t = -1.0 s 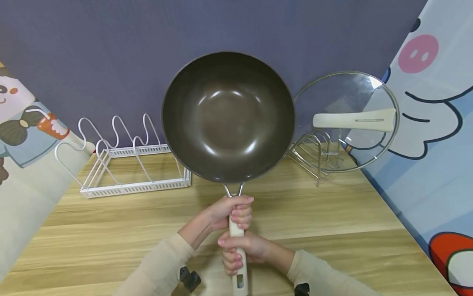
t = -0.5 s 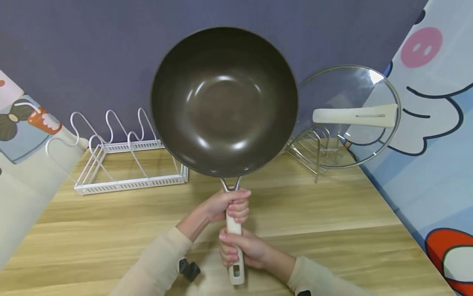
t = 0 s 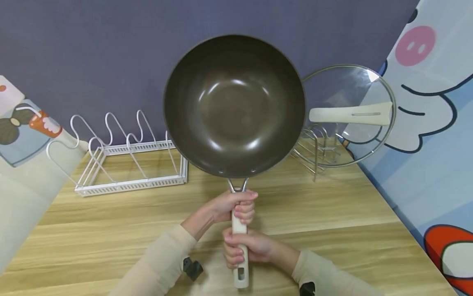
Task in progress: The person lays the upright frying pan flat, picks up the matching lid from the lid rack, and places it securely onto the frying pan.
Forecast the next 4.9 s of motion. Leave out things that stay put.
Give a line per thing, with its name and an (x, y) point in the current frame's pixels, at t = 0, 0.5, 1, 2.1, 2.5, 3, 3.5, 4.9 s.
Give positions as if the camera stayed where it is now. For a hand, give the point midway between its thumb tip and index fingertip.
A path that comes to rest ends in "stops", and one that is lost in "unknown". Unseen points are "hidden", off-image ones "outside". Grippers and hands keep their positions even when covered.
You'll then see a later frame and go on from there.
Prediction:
dark frying pan with cream handle: (234, 109) (228, 108) (227, 108) (229, 110) (232, 112) (231, 114) (229, 116) (229, 127)

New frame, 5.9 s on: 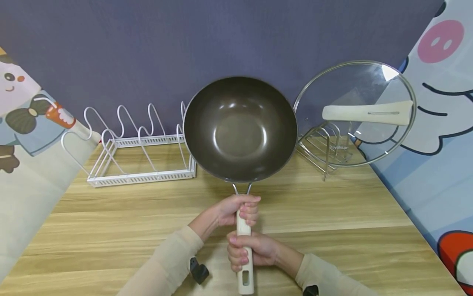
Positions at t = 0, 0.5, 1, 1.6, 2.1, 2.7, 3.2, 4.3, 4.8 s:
dark frying pan with cream handle: (240, 131) (241, 134) (240, 138) (240, 142) (241, 148) (242, 151) stops

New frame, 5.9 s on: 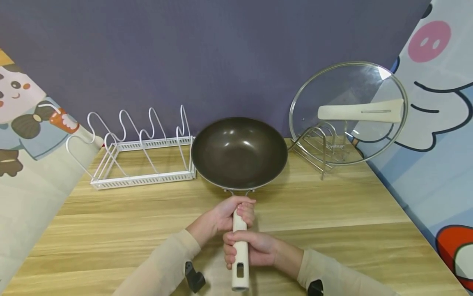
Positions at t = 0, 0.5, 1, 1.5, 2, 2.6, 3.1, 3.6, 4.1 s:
left hand: (250, 204) (249, 206) (248, 205) (249, 206) (252, 210) (248, 209) (249, 220) stops
right hand: (231, 242) (232, 244) (228, 244) (226, 244) (233, 240) (243, 243) (259, 224) (282, 187) (292, 157)

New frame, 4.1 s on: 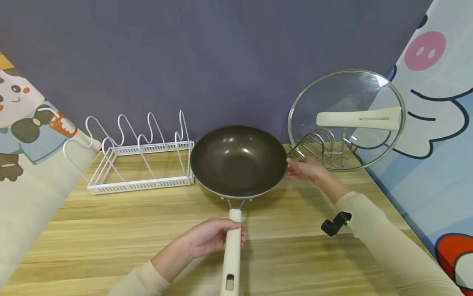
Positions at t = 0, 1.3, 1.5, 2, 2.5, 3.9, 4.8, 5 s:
left hand: (246, 228) (241, 228) (239, 229) (234, 229) (228, 233) (207, 223) (204, 228) (201, 226)
right hand: (291, 162) (285, 148) (285, 148) (288, 151) (288, 151) (291, 161) (293, 153) (294, 154)

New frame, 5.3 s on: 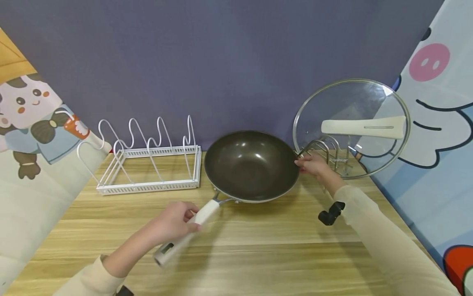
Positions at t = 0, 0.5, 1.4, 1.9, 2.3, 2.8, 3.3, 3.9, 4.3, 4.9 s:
left hand: (202, 224) (196, 219) (195, 217) (194, 218) (190, 218) (186, 213) (183, 211) (189, 205) stops

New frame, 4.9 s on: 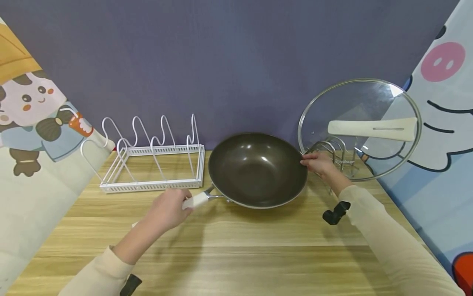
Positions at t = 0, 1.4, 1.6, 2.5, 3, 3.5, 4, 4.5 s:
left hand: (192, 207) (189, 205) (188, 205) (186, 206) (186, 205) (185, 204) stops

